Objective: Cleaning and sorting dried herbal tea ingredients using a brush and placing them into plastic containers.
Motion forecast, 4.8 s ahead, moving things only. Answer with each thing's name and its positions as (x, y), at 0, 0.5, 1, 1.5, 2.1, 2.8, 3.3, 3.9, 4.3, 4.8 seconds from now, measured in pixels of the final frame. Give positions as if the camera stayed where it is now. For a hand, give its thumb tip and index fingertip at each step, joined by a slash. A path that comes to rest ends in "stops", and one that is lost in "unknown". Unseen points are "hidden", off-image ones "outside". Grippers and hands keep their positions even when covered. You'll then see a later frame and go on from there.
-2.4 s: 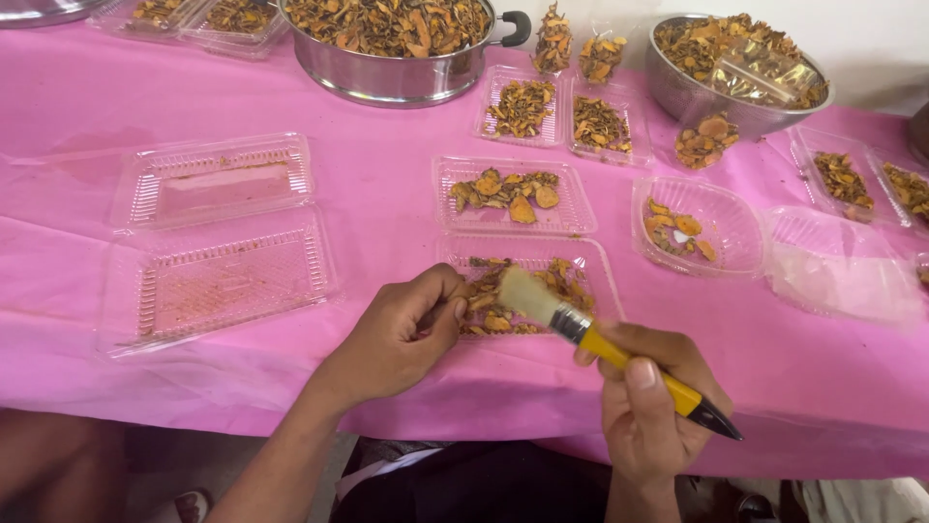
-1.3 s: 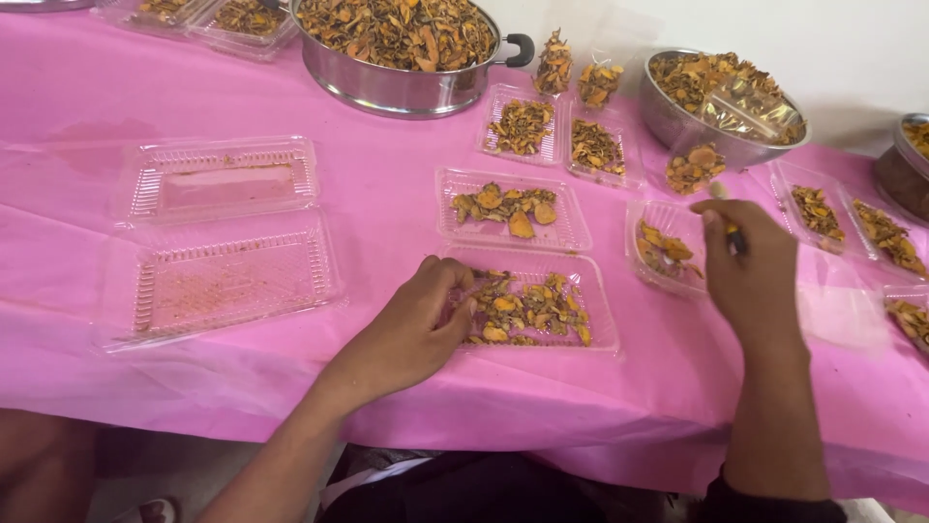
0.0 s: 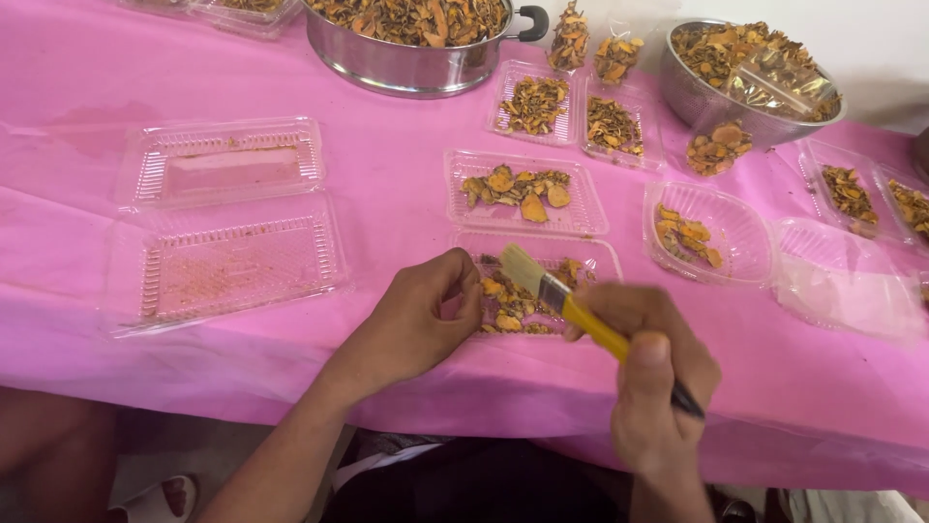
yellow-handled paintbrush: (588, 320) (574, 344) (598, 329) (542, 290) (605, 311) (588, 334) (554, 284) (776, 212) (628, 251) (572, 252)
small round dried herb slice: hidden hidden hidden (483, 296) (482, 285) (483, 274) (496, 281) hidden hidden hidden
left hand: (474, 297)/(462, 307) (470, 305)/(459, 307) (473, 305)/(456, 312) (476, 299)/(467, 310) (470, 291)/(460, 302) (469, 278)/(460, 298) (476, 285)/(475, 300) (452, 285)/(473, 258) (434, 283)/(466, 259) (482, 275)/(495, 283)
right hand: (643, 334)/(583, 294) (648, 344)/(585, 327) (633, 338)/(578, 321) (506, 309)/(504, 297) (619, 329)/(573, 287) (614, 351)/(577, 328) (514, 291)/(512, 273) (742, 203)/(727, 206) (579, 305)/(563, 291) (542, 319)/(518, 307)

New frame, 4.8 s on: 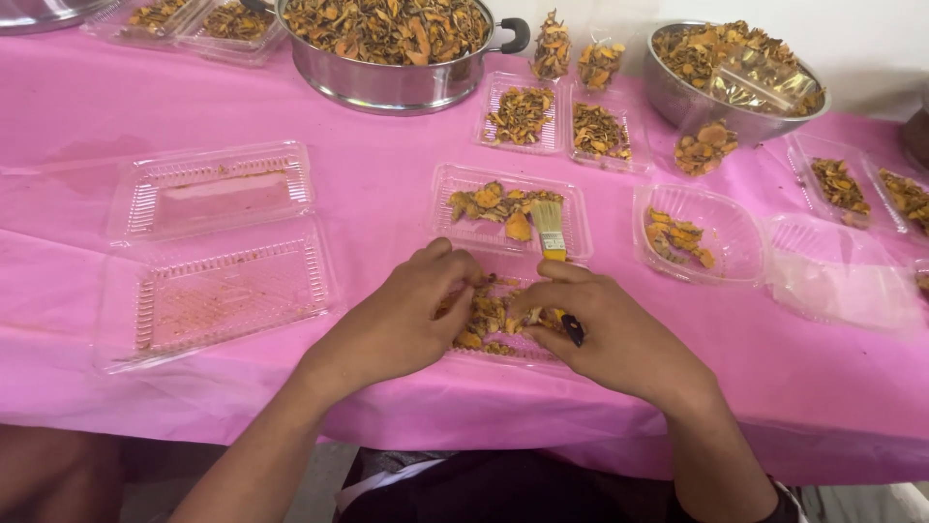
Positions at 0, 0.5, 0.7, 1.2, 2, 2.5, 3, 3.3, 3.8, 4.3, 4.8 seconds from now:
yellow-handled paintbrush: (556, 261) (519, 257) (532, 254) (583, 305) (590, 368) (560, 315) (637, 359) (624, 350) (562, 294) (764, 212) (501, 257)
small dried herb piece: hidden hidden hidden (502, 297) (479, 297) (520, 341) (491, 292) (491, 292) (516, 302) hidden hidden
left hand: (468, 290)/(481, 296) (465, 301)/(476, 300) (465, 304)/(476, 298) (487, 306)/(485, 321) (473, 323)/(475, 333) (513, 348)/(494, 371) (481, 300)/(474, 331) (482, 295)/(476, 329) (505, 308)/(512, 321) (451, 287)/(459, 280) (458, 292)/(463, 282)
right hand: (530, 330)/(505, 319) (495, 318)/(489, 315) (498, 314)/(489, 311) (546, 306)/(529, 298) (675, 395)/(597, 355) (537, 355)/(532, 335) (651, 372)/(627, 335) (634, 362)/(610, 330) (529, 312)/(527, 297) (740, 199)/(734, 211) (488, 331)/(462, 312)

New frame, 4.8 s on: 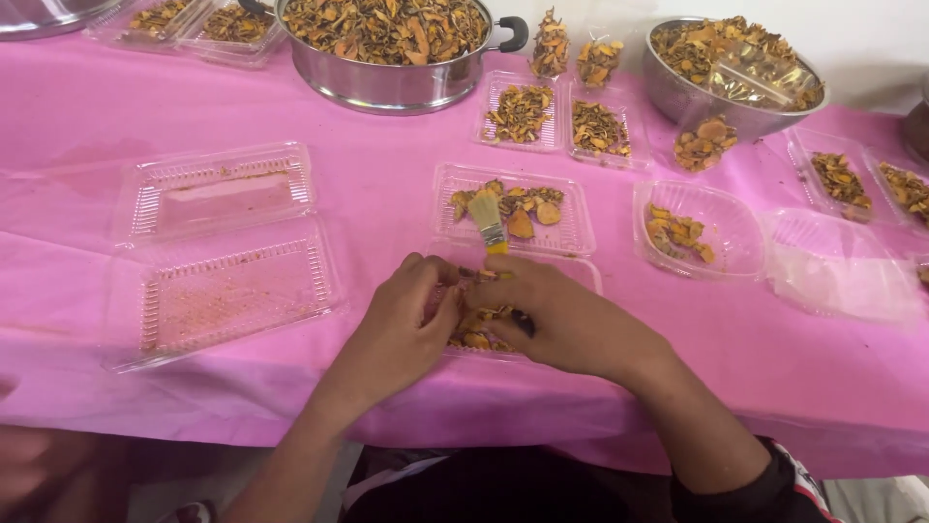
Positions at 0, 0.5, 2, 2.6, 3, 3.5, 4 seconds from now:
yellow-handled paintbrush: (498, 254) (539, 247) hidden (608, 354) (630, 308) (553, 305) (585, 359)
yellow dried herb slice: hidden (491, 299) (486, 282) (494, 295) (501, 297) (520, 322) (478, 285)
left hand: (456, 289)/(461, 280) (483, 301)/(488, 291) (468, 296)/(471, 294) (474, 318)/(478, 316) (475, 324)/(473, 322) (502, 325)/(494, 347) (477, 305)/(482, 319)
right hand: (486, 328)/(460, 309) (502, 304)/(504, 306) unknown

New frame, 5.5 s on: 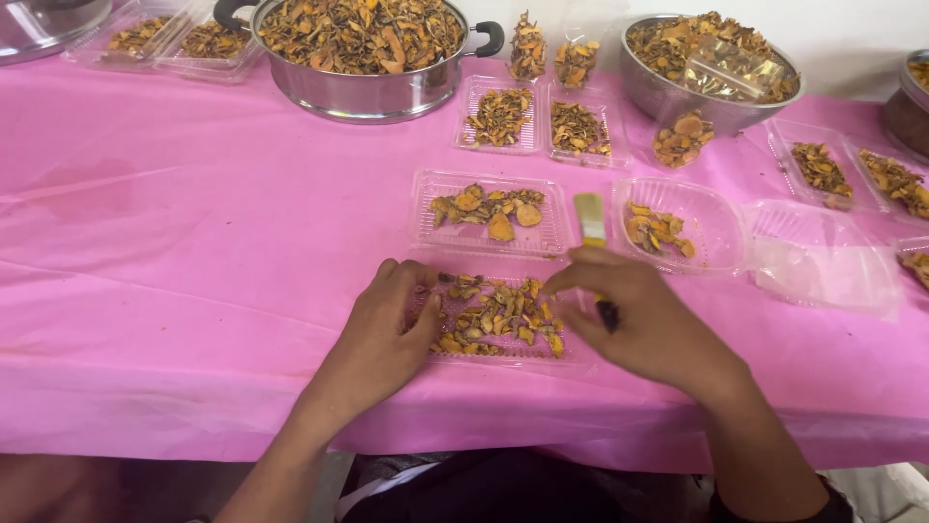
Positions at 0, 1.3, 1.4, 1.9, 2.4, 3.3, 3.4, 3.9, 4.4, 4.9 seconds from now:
yellow-handled paintbrush: (595, 250) (575, 262) (569, 266) (635, 324) (604, 325) (596, 352) (597, 358) (567, 294) (562, 299) (603, 380)
curved orange dried herb slice: hidden (511, 287) (507, 287) (489, 285) (485, 291) (483, 295) (483, 292) (509, 311) (507, 301) (480, 282)
left hand: (434, 299)/(443, 287) (493, 305)/(499, 312) (492, 308)/(493, 319) (476, 297)/(459, 316) (469, 327)/(449, 326) (466, 315)/(448, 327) (463, 319)/(451, 327) (489, 325)/(497, 322) (488, 310)/(475, 335) (465, 289)/(451, 319)
right hand: (557, 302)/(542, 293) (531, 284)/(525, 278) (523, 284)/(519, 279) (735, 350)/(635, 306) (685, 324)/(611, 314) (660, 388)/(595, 344) (643, 371)/(583, 348) (527, 306)/(527, 303) (522, 315)/(519, 292) (649, 411)/(578, 364)

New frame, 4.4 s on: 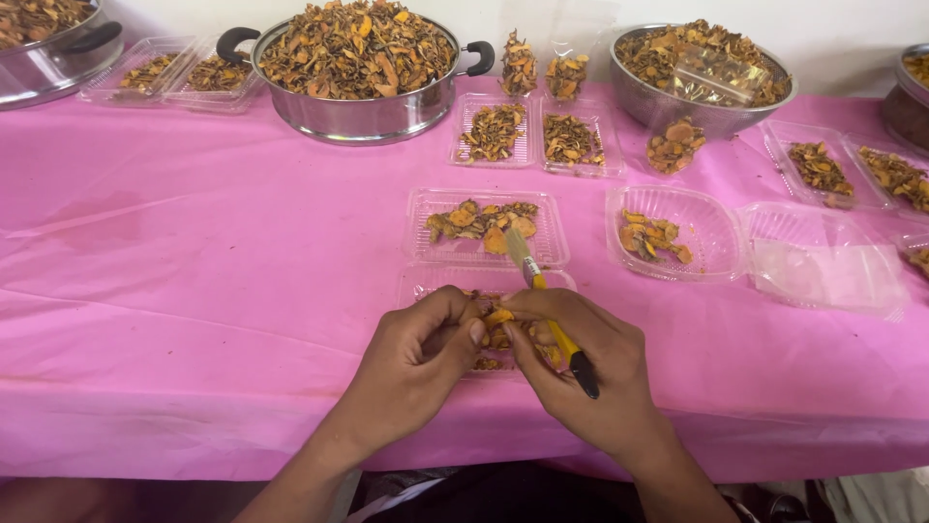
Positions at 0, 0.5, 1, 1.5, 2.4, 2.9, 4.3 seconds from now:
yellow-handled paintbrush: (550, 311) (591, 391) (564, 344) (622, 245) (548, 266) (557, 280) (580, 359)
curved orange dried herb slice: (498, 315) (473, 297) (465, 291) (578, 255) hidden hidden hidden
small brown dried herb piece: hidden hidden hidden hidden hidden (502, 308) (479, 299)
left hand: (480, 325)/(468, 350) (459, 304)/(445, 334) (452, 304)/(441, 331) (459, 303)/(461, 304) (423, 302)/(433, 310) (492, 304)/(469, 341) (468, 308)/(450, 325)
right hand: (512, 329)/(508, 306) (633, 421)/(569, 375) (577, 356)/(543, 338) (580, 266)/(578, 260) (532, 321)/(525, 329) (520, 321)/(518, 311) (618, 405)/(581, 355)

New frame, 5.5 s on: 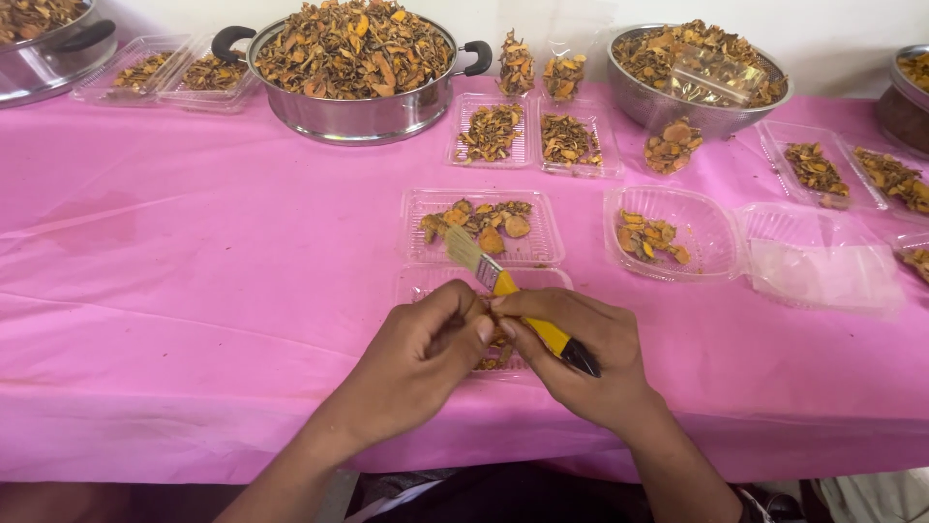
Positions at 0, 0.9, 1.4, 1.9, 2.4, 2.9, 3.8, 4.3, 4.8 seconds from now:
yellow-handled paintbrush: (518, 299) (583, 365) (532, 302) (701, 202) (527, 255) (529, 281) (532, 374) (540, 363) (575, 338)
small brown dried herb piece: (492, 315) (468, 297) (500, 324) hidden hidden hidden hidden hidden hidden
tan dried herb slice: hidden hidden hidden hidden hidden (485, 302) (456, 288) stops
left hand: (487, 320)/(467, 344) (471, 302)/(461, 329) (492, 332)/(485, 347) (413, 295)/(423, 289) (416, 303)/(421, 297) (466, 311)/(465, 330) (451, 304)/(438, 316) stops
right hand: (506, 325)/(500, 309) (624, 381)/(591, 350) (513, 327)/(506, 314) (680, 204)/(671, 206) (515, 320)/(503, 309) (509, 317)/(492, 304) (585, 423)/(541, 353) (576, 401)/(550, 358) (606, 384)/(586, 338)

